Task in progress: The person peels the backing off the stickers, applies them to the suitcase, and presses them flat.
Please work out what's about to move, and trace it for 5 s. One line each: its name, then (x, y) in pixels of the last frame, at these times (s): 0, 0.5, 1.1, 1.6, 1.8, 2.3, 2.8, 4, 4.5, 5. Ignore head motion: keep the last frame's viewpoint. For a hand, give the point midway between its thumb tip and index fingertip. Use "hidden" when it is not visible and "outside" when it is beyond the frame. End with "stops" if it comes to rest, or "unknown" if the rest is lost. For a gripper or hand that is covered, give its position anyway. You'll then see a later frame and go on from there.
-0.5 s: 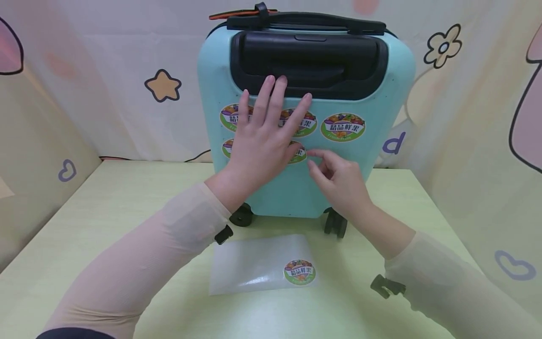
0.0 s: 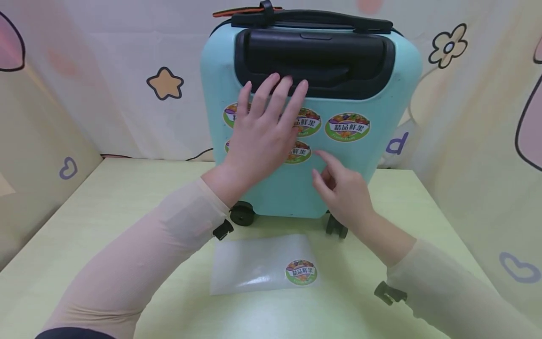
left hand: (303, 110) (295, 97) (291, 101) stops
right hand: (312, 165) (284, 183) (280, 182) (292, 177) (299, 177) (300, 176) (271, 175) (274, 175) (280, 166) (283, 174)

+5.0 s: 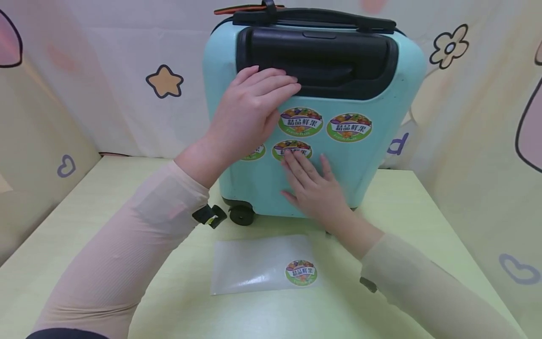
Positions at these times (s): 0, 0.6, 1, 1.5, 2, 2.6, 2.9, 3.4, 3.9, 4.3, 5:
left hand: (292, 100) (291, 99) (290, 99) (290, 98) (290, 99) (291, 98) (292, 99) (293, 104) (281, 154) (278, 204) (278, 259)
right hand: (284, 173) (299, 175) (310, 173) (310, 211) (307, 250) (303, 265) stops

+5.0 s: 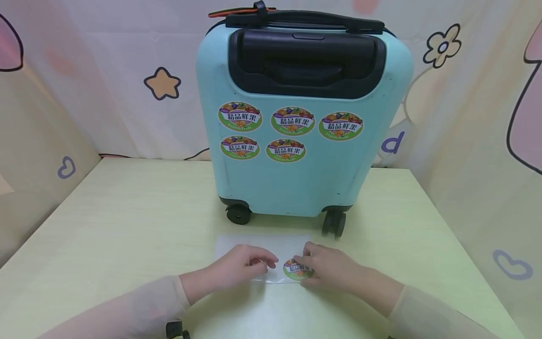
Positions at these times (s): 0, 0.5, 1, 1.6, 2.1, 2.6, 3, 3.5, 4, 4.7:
oval fruit sticker: (298, 269) (299, 256) (296, 246) (295, 243) (295, 247) (294, 248) (293, 249) (290, 252) (289, 250) (293, 241)
glossy white backing sheet: (263, 258) (263, 247) (262, 242) (261, 237) (263, 234) (262, 235) stops
left hand: (274, 257) (280, 269) (285, 251) (284, 245) (288, 247) (289, 248) (288, 248) (288, 251) (287, 253) (283, 253)
right hand: (300, 264) (299, 253) (297, 244) (293, 242) (291, 248) (290, 248) (288, 248) (290, 250) (294, 246) (303, 235)

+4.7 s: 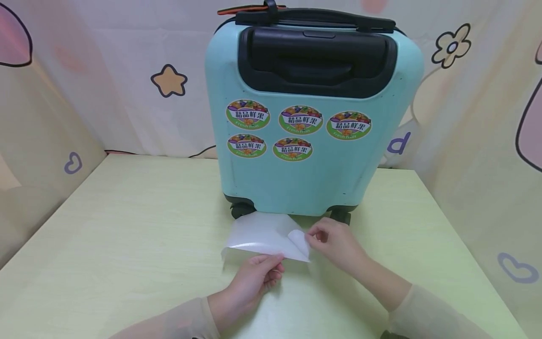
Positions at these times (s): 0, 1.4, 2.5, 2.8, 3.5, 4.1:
oval fruit sticker: (298, 240) (303, 244) (314, 240) (315, 233) (297, 230) (298, 229)
glossy white backing sheet: (266, 236) (267, 242) (266, 247) stops
left hand: (287, 252) (280, 255) (268, 266) (280, 261) (291, 234) (286, 230)
right hand: (307, 234) (309, 241) (324, 230) (325, 225) (306, 238) (315, 219)

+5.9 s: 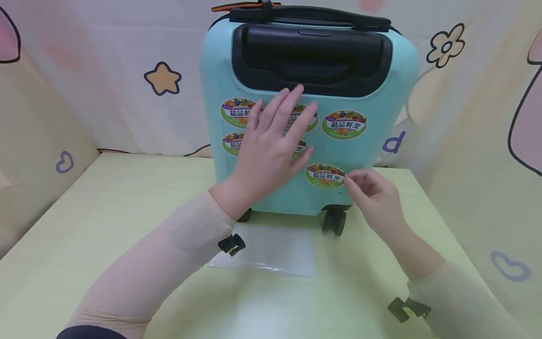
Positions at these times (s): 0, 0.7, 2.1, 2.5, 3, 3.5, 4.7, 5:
oval fruit sticker: (326, 175) (330, 160) (333, 157) stops
left hand: (314, 129) (312, 112) unknown
right hand: (344, 182) (347, 166) (349, 162) stops

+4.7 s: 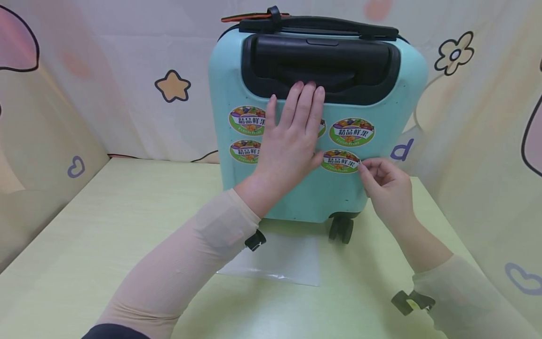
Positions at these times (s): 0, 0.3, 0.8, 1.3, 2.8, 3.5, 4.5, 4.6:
right hand: (356, 168) (355, 168) (356, 168) (359, 168) (312, 194) (317, 188) (344, 186) (348, 185)

